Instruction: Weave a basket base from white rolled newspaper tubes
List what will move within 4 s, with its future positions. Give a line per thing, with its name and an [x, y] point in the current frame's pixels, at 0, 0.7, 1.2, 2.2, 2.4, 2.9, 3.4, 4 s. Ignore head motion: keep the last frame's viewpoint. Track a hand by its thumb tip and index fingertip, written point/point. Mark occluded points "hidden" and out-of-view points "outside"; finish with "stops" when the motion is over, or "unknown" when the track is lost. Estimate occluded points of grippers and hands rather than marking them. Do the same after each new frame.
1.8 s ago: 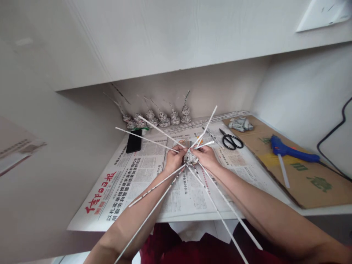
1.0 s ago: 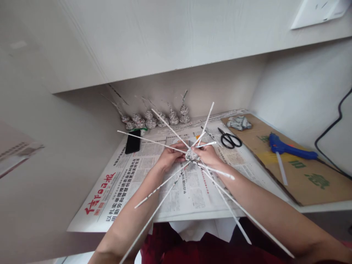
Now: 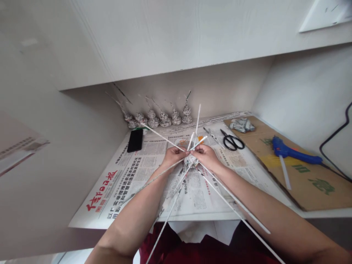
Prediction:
woven newspaper-tube basket base with long spokes: [191, 160] [191, 157] [188, 156] [184, 148] [185, 149] [186, 150] [192, 156] [192, 156]
left hand: [191, 153]/[188, 152] [190, 151]/[186, 151] [187, 149]/[183, 149] [182, 144]/[177, 145] [182, 144]/[177, 145] [184, 145]/[179, 146] [191, 150]/[186, 150] [191, 150]/[188, 151]
right hand: [190, 151]/[194, 153] [192, 146]/[190, 146] [190, 158]/[189, 152] [191, 151]/[194, 152] [192, 150]/[195, 151] [192, 151]/[194, 149] [189, 148]/[194, 151] [190, 148]/[196, 154]

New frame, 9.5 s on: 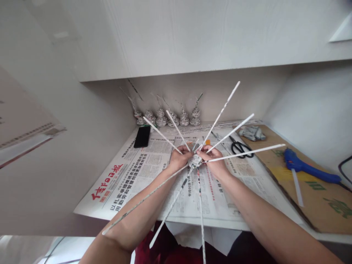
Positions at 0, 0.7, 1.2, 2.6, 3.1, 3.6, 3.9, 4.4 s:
left hand: [195, 153]/[190, 152] [192, 148]/[187, 149] [196, 152]/[193, 149] [198, 153]/[195, 152] [196, 154]/[198, 152] [197, 153]/[196, 152] [197, 152]/[194, 155] unknown

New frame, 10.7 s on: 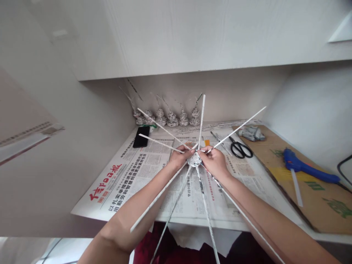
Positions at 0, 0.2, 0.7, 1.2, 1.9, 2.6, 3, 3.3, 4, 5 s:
woven newspaper-tube basket base with long spokes: [195, 159] [195, 158] [195, 159] [195, 159] [195, 159] [196, 161] [192, 156] [188, 152] [174, 144] [179, 149]
left hand: [196, 150]/[193, 150] [196, 150]/[193, 151] [198, 153]/[194, 152] [198, 153]/[195, 152] [196, 152]/[196, 149] [198, 153]/[197, 151] [194, 148]/[192, 148] [190, 147]/[189, 145] [175, 137]/[173, 139] [183, 147]/[182, 145]
right hand: [198, 150]/[200, 153] [198, 150]/[199, 152] [198, 150]/[200, 154] [198, 150]/[201, 153] [198, 151]/[200, 151] [199, 149]/[200, 151] [195, 152]/[196, 147] [192, 158]/[192, 146] [194, 155]/[196, 157] [200, 153]/[198, 154]

